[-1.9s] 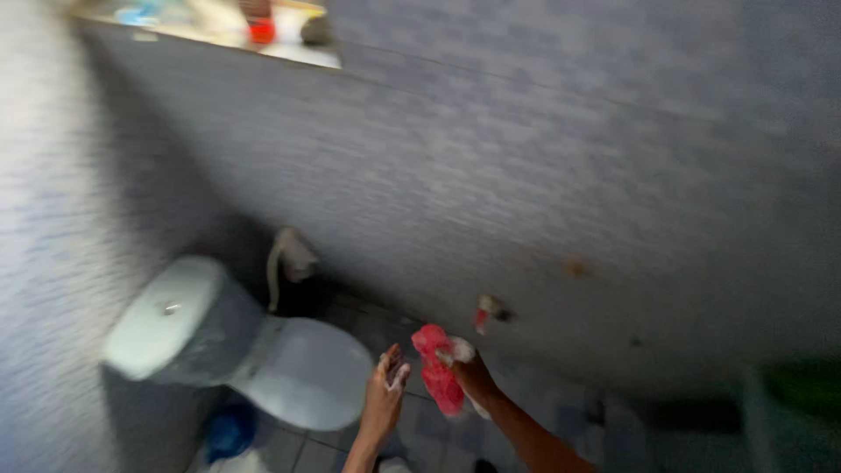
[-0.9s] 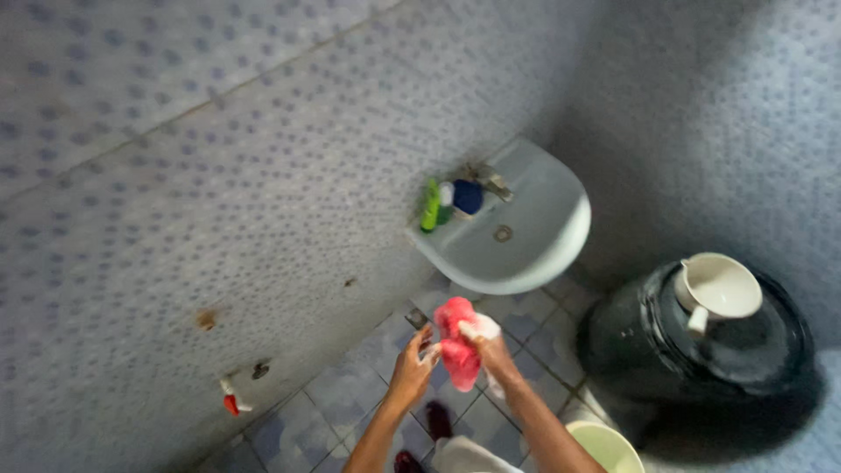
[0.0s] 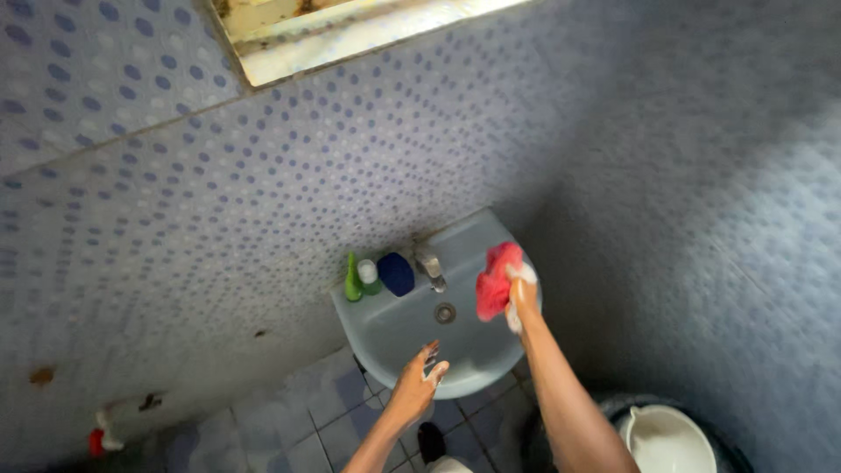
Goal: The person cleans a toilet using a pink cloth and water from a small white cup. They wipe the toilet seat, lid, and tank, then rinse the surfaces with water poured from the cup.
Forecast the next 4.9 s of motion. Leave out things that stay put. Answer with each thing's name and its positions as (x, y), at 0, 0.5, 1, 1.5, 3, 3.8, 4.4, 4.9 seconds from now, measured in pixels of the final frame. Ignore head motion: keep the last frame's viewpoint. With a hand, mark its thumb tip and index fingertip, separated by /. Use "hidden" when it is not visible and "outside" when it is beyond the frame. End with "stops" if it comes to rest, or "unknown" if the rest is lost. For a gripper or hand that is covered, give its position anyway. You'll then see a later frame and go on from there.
pink cloth: (497, 280) (540, 224) (464, 274) hidden hidden hidden hidden hidden
left hand: (445, 367)/(434, 345) (432, 361)/(422, 339) (242, 409)/(229, 388) outside outside outside outside outside
right hand: (509, 268)/(506, 260) (461, 229)/(457, 228) (449, 267)/(452, 264) outside outside outside outside outside

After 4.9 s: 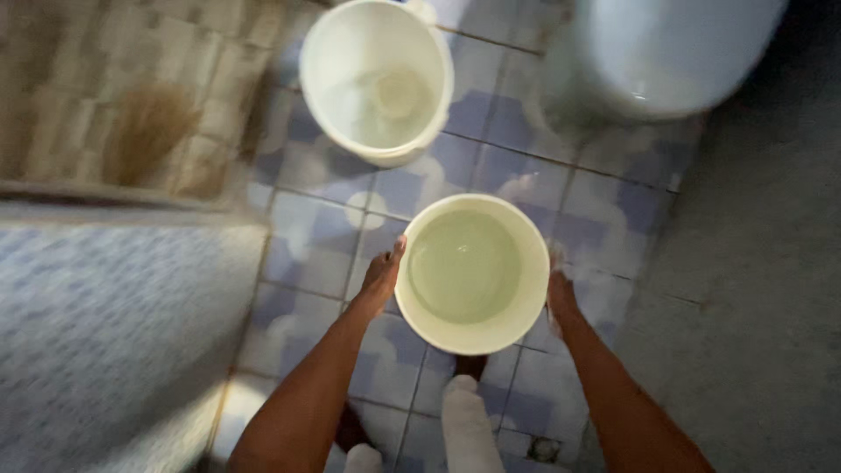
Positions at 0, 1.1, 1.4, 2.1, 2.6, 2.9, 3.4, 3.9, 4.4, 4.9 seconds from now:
cream bucket with printed label: (472, 273) (535, 214) (542, 208) (473, 161) stops
white plastic bucket: (377, 80) (377, 80) (377, 80) (377, 80) (377, 80) (377, 80) (229, 24) (270, 83) (251, 87) (215, 102)
small white cup: (398, 92) (398, 92) (398, 92) (398, 92) (398, 92) (398, 92) (341, 92) (308, 81) (390, 120) (482, 261)
left hand: (402, 242)/(404, 274) (480, 178)/(462, 198) (441, 230)/(425, 225) (221, 255)/(230, 245) (190, 220)/(202, 210) (218, 139)/(222, 145) (249, 102)/(246, 100) (258, 169)/(254, 168) (254, 191)/(260, 204) (350, 220)/(353, 222)
right hand: (545, 266)/(535, 283) (603, 200)/(587, 227) (612, 198)/(613, 215) (369, 141)/(379, 129) (326, 86)/(337, 76) (334, 72)/(343, 75) (350, 102)/(359, 106) (317, 92)/(332, 97) (401, 127)/(416, 132) (460, 263)/(475, 270)

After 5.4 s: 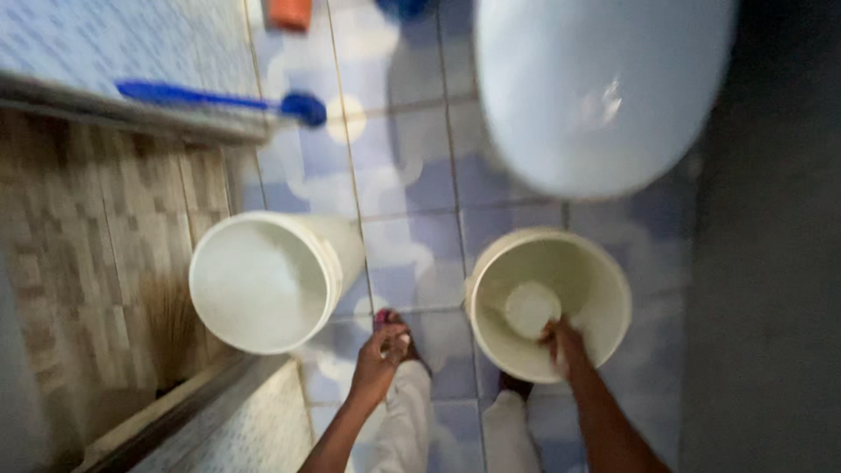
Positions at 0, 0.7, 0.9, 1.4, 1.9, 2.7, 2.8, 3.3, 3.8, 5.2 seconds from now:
small white cup: (532, 309) outside hidden hidden hidden hidden hidden hidden hidden (567, 224)
left hand: (408, 338)/(404, 330) outside unknown
right hand: (553, 310)/(543, 320) outside unknown

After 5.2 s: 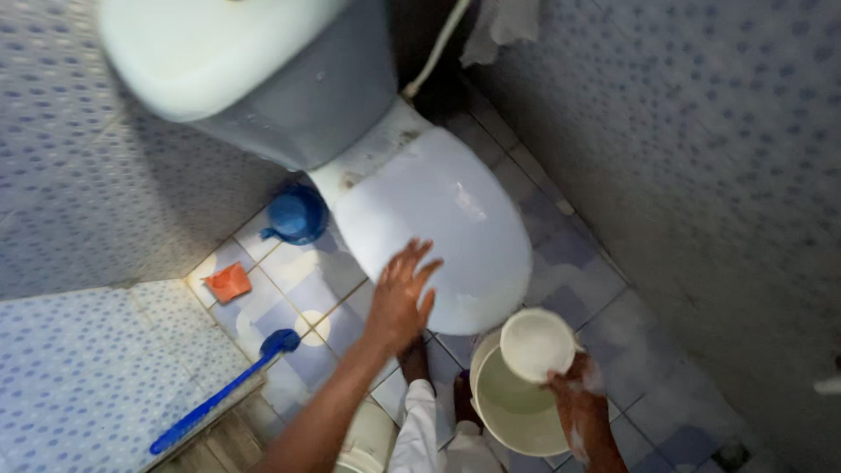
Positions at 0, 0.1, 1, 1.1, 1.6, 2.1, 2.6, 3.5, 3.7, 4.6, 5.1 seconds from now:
small white cup: (537, 346) (531, 373) (532, 400) (536, 408) (474, 290) (227, 38) outside outside outside outside outside
left hand: (430, 291)/(440, 261) (447, 313)/(455, 284) (478, 347)/(485, 323) (474, 341)/(482, 317) (358, 242)/(365, 206) (233, 85)/(202, 9) (224, 62)/outside (215, 82)/(206, 23) (213, 80)/(214, 22) (204, 88)/(211, 29) (192, 79)/(205, 25)
right hand: (546, 373)/(552, 364) (548, 393)/(554, 385) (551, 399)/(547, 400) (557, 410)/(551, 410) (501, 319)/(508, 302) (244, 68)/(278, 45) (168, 1)/outside outside outside outside outside

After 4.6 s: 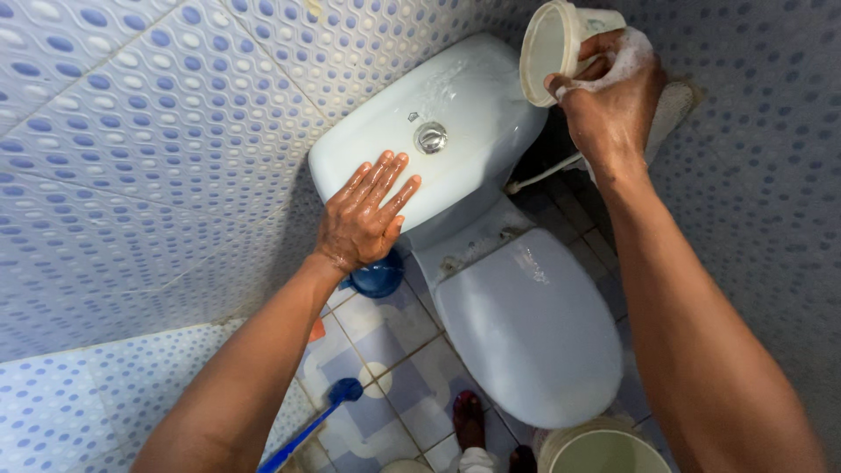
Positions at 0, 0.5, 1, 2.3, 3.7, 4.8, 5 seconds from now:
small white cup: (562, 50) (559, 35) (654, 381) (623, 472) (521, 341) (471, 324) (470, 323)
left hand: (398, 216)/(418, 177) (395, 211)/(416, 175) (390, 211)/(413, 174) (548, 405)/(554, 379) (518, 346)/(495, 315) (475, 330)/(444, 303) (475, 327)/(444, 301)
right hand: (551, 81)/(587, 51) (532, 88)/(557, 66) (661, 409)/(672, 396) (610, 466)/(617, 469) (554, 348)/(545, 337) (503, 296)/(519, 264) (495, 310)/(492, 274)

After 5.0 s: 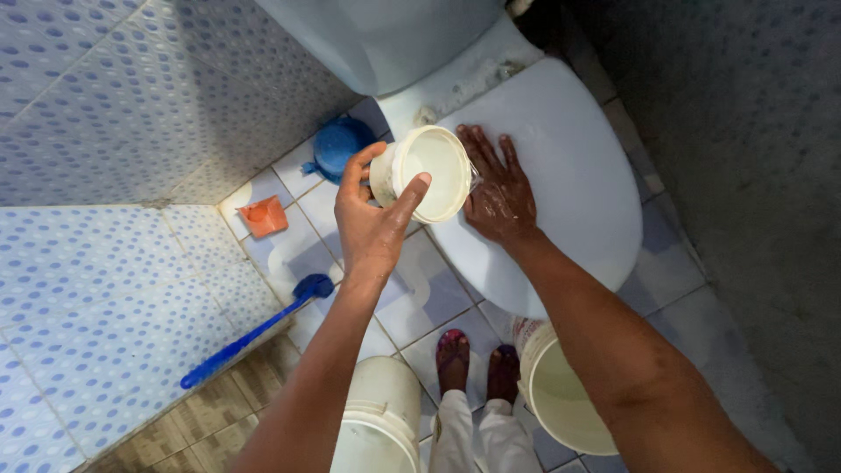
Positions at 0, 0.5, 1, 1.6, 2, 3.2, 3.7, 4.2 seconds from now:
small white cup: (424, 175) (400, 144) (377, 118) (407, 80) (415, 82) (558, 233) (603, 380) (589, 371)
left hand: (429, 178)/(388, 146) (407, 142)/(357, 137) (395, 115)/(331, 119) (436, 85)/(356, 76) (449, 89)/(366, 72) (547, 232)/(519, 204) (542, 311)/(547, 222) (526, 328)/(545, 214)
right hand: (463, 180)/(462, 129) (461, 177)/(465, 138) (459, 178)/(464, 135) (456, 171)/(463, 125) (452, 170)/(459, 125) (614, 242)/(566, 226) (615, 403)/(637, 384) (567, 375)/(608, 360)

